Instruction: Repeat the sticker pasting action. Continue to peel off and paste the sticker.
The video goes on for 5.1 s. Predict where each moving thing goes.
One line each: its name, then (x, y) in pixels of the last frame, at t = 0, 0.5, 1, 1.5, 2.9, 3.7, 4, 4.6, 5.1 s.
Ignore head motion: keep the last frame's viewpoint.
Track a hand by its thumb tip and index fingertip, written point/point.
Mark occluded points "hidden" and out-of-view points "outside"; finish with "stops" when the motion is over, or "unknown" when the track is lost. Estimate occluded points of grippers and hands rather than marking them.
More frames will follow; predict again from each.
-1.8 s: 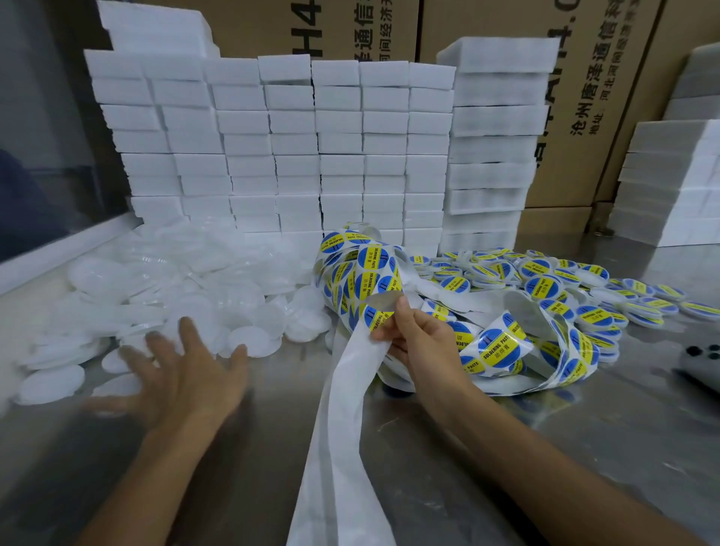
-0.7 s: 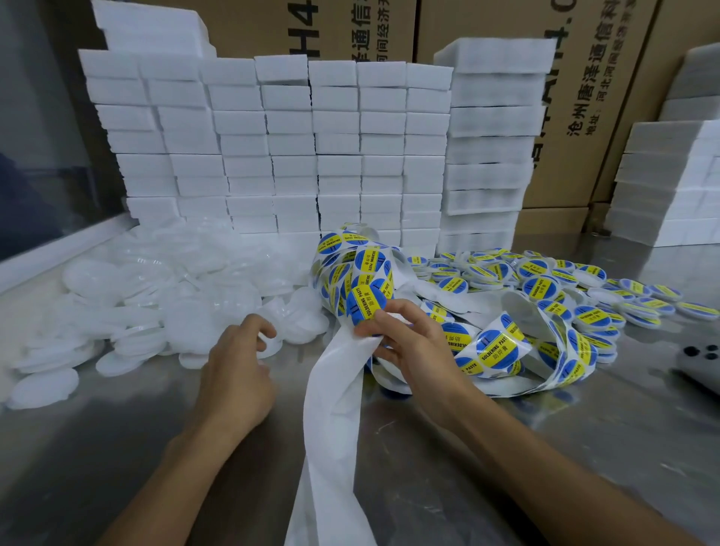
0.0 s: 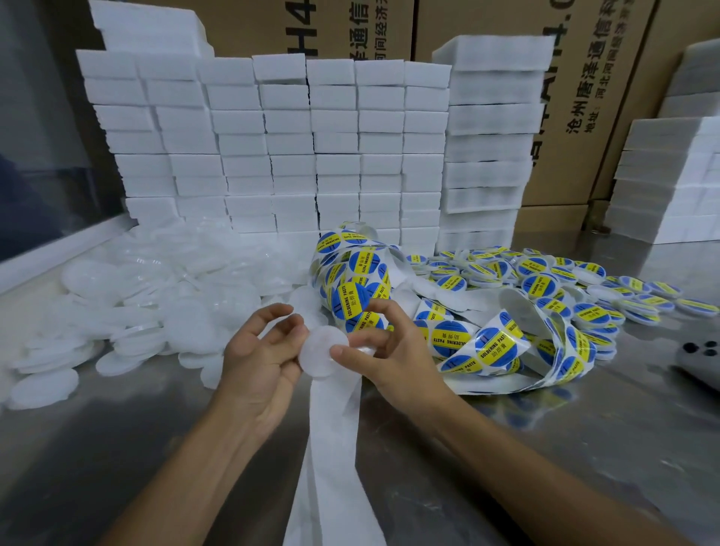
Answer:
long strip of blue and yellow stickers: (338, 385) (338, 385) (338, 385) (338, 385) (338, 385) (338, 385) (338, 385) (338, 385) (334, 359)
white plastic disc: (324, 351) (325, 339) (331, 327) (332, 329) (342, 323) (349, 338) (346, 338) (349, 331) (400, 304)
round blue and yellow sticker: (351, 299) (364, 295) (334, 324) (333, 327) (343, 322) (350, 338) (346, 338) (349, 332) (400, 304)
left hand: (302, 328)/(294, 312) (304, 339)/(305, 323) (313, 331)/(304, 316) (318, 334)/(310, 316) (327, 337)/(329, 319) (339, 343)/(337, 344) (330, 338)/(334, 333) (355, 338)/(362, 334) (322, 316)/(340, 339)
right hand: (332, 351)/(357, 310) (371, 298)/(368, 308) (348, 323)/(339, 328) (345, 324)/(338, 331) (338, 330)/(347, 306) (363, 317)/(356, 328) (358, 317)/(364, 331) (358, 314)/(365, 326) (409, 286)/(407, 289)

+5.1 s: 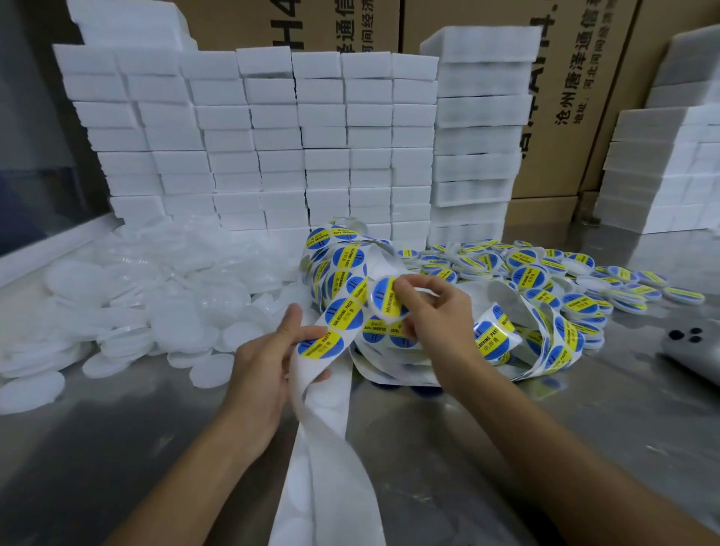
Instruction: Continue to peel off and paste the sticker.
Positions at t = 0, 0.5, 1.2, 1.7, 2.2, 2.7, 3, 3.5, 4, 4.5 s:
long strip of blue and yellow stickers: (318, 355) (329, 362) (333, 348) (313, 339) (308, 341) (333, 341) (338, 363) stops
white plastic disc: (389, 298) (457, 256) hidden hidden hidden hidden hidden hidden hidden hidden
round blue and yellow sticker: (389, 298) (457, 256) hidden hidden hidden hidden hidden hidden hidden hidden
white plastic disc: (213, 370) (213, 370) (213, 370) (213, 370) (213, 370) (213, 370) (230, 357) (258, 334) (286, 312) (320, 317)
round blue and yellow sticker: (322, 344) (324, 373) (331, 359) (326, 321) (330, 319) (378, 292) (363, 285) (349, 290) (361, 282) (330, 287)
left hand: (310, 312)/(330, 334) (327, 361)/(331, 340) (331, 341)/(335, 347) (317, 346)/(339, 325) (322, 336)/(338, 326) (322, 344)/(312, 345) (272, 345)/(256, 355) (246, 367)/(250, 377) (273, 317)/(291, 308) (304, 317)/(329, 306)
right hand: (398, 280)/(396, 283) (455, 245)/(459, 244) (396, 270)/(390, 264) (318, 352)/(325, 305) (333, 331)/(333, 326) (387, 294)/(389, 302) (374, 289)/(369, 284) (362, 297)/(364, 281) (364, 291)/(367, 291) (330, 318)/(344, 297)

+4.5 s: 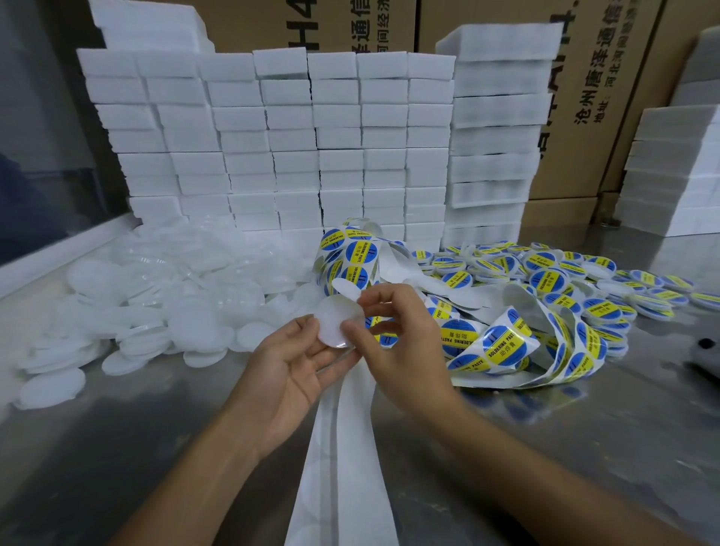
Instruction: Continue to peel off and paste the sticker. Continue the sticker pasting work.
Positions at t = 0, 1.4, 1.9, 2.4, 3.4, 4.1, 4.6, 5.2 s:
white plastic disc: (338, 321) (334, 320) (334, 321) (349, 312) (350, 332) (354, 346) (340, 347) (347, 345)
round blue and yellow sticker: (347, 289) (336, 318) (334, 320) (350, 312) (353, 329) (355, 346) (340, 346) (347, 345)
left hand: (320, 320)/(344, 309) (319, 332)/(322, 320) (322, 328)/(317, 323) (339, 328)/(332, 317) (342, 346)/(339, 337) (342, 355)/(340, 348) (329, 333)/(328, 333) (326, 332)/(331, 323)
right hand: (346, 320)/(361, 300) (356, 317)/(378, 311) (354, 319)/(377, 315) (373, 308)/(388, 316) (339, 330)/(350, 318) (353, 314)/(372, 334) (348, 327)/(347, 324) (333, 376)/(331, 320)

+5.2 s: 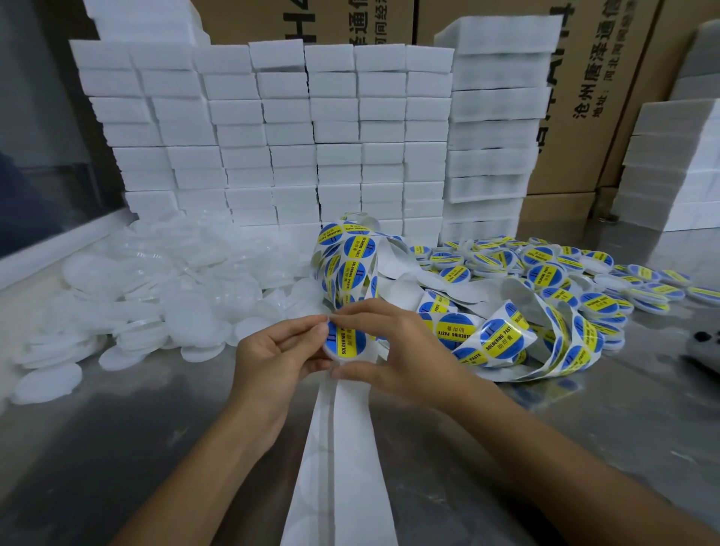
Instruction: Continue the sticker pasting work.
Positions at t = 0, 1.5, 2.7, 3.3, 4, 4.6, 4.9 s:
long strip of blue and yellow stickers: (351, 388) (355, 356) (347, 359) (357, 349) (358, 367) stops
round blue and yellow sticker: hidden (364, 332) (355, 327) (365, 319) (345, 315) (345, 330) (348, 320)
left hand: (324, 326)/(329, 317) (337, 370)/(355, 341) (343, 336)/(357, 325) (351, 348)/(359, 360) (333, 332)/(342, 334) (333, 335)/(333, 338) (315, 340)/(297, 294)
right hand: (331, 370)/(329, 314) (374, 297)/(383, 302) (354, 333)/(346, 317) (366, 312)/(368, 315) (356, 331)/(353, 302) (357, 325)/(357, 318) (357, 324)/(355, 326)

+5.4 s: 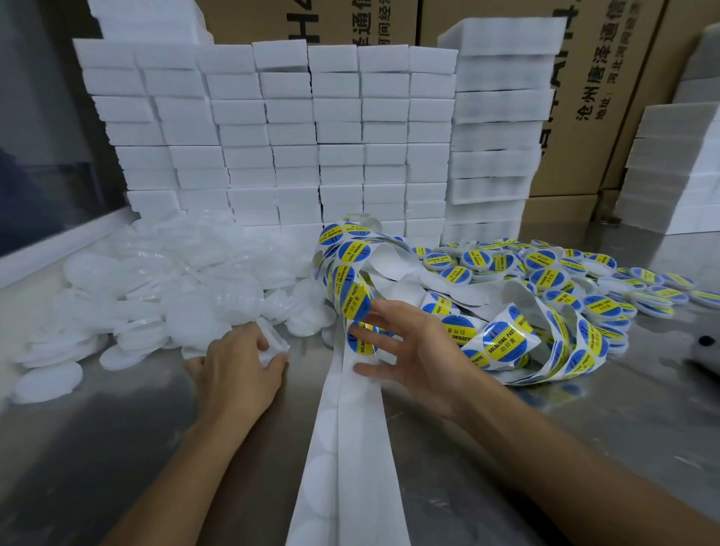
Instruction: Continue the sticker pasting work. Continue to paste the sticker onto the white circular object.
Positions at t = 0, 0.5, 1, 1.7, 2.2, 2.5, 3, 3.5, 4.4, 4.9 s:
white plastic disc: (270, 340) (307, 332) (344, 323) (337, 322) (339, 320) (338, 320) (342, 322) (347, 317) (358, 326) (344, 328)
round blue and yellow sticker: (356, 301) (359, 294) (369, 280) (355, 307) (341, 318) (340, 318) (344, 321) (349, 316) (359, 326) (344, 328)
left hand: (285, 347)/(264, 346) (329, 338)/(304, 309) (329, 332)/(319, 308) (323, 331)/(315, 325) (325, 331)/(320, 324) (324, 332)/(319, 323) (331, 332)/(323, 326) (338, 332)/(326, 322) (351, 333)/(355, 335) (329, 306)/(337, 312)
right hand: (367, 309)/(355, 306) (351, 325)/(356, 287) (352, 330)/(368, 280) (367, 308)/(355, 308) (361, 312)/(347, 314) (359, 314)/(347, 316) (352, 323)/(353, 323) (354, 317)/(379, 294) (368, 301)/(372, 317) (346, 317)/(339, 310)

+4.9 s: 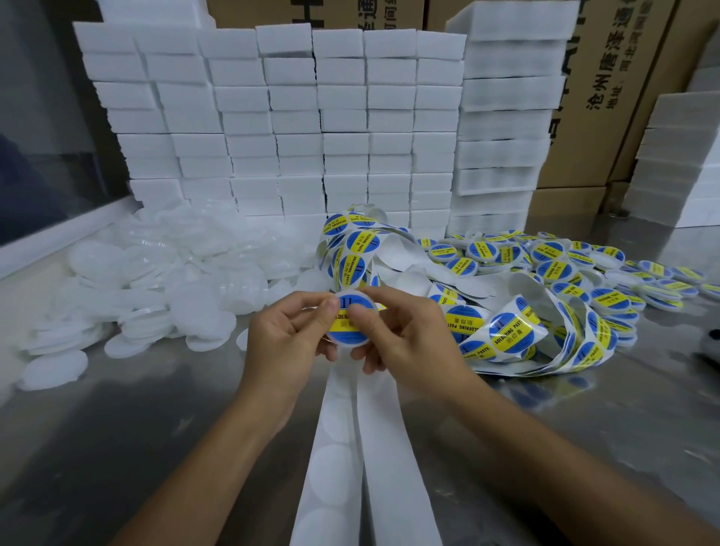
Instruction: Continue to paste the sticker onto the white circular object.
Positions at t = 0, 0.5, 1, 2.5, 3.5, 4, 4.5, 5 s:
long strip of blue and yellow stickers: (374, 381) (374, 381) (374, 381) (353, 347) (358, 336) (409, 375) stops
white plastic disc: (350, 317) (364, 343) (361, 318) hidden hidden hidden hidden hidden
round blue and yellow sticker: (350, 317) (364, 343) (361, 318) hidden hidden hidden hidden hidden
round blue and yellow sticker: hidden hidden hidden (360, 314) (397, 292) (368, 296) (350, 321) (369, 314)
left hand: (334, 295)/(343, 302) (344, 317)/(354, 314) (340, 309)/(340, 303) (351, 343)/(356, 327) (342, 350)/(346, 323) (354, 341)/(336, 348) (287, 347)/(262, 335) (281, 346)/(279, 354)
right hand: (351, 307)/(345, 300) (354, 313)/(365, 320) (347, 344)/(352, 296) (372, 323)/(371, 309) (405, 289)/(404, 294) (391, 299)/(384, 285) (371, 315)/(360, 310) (376, 317)/(378, 310)

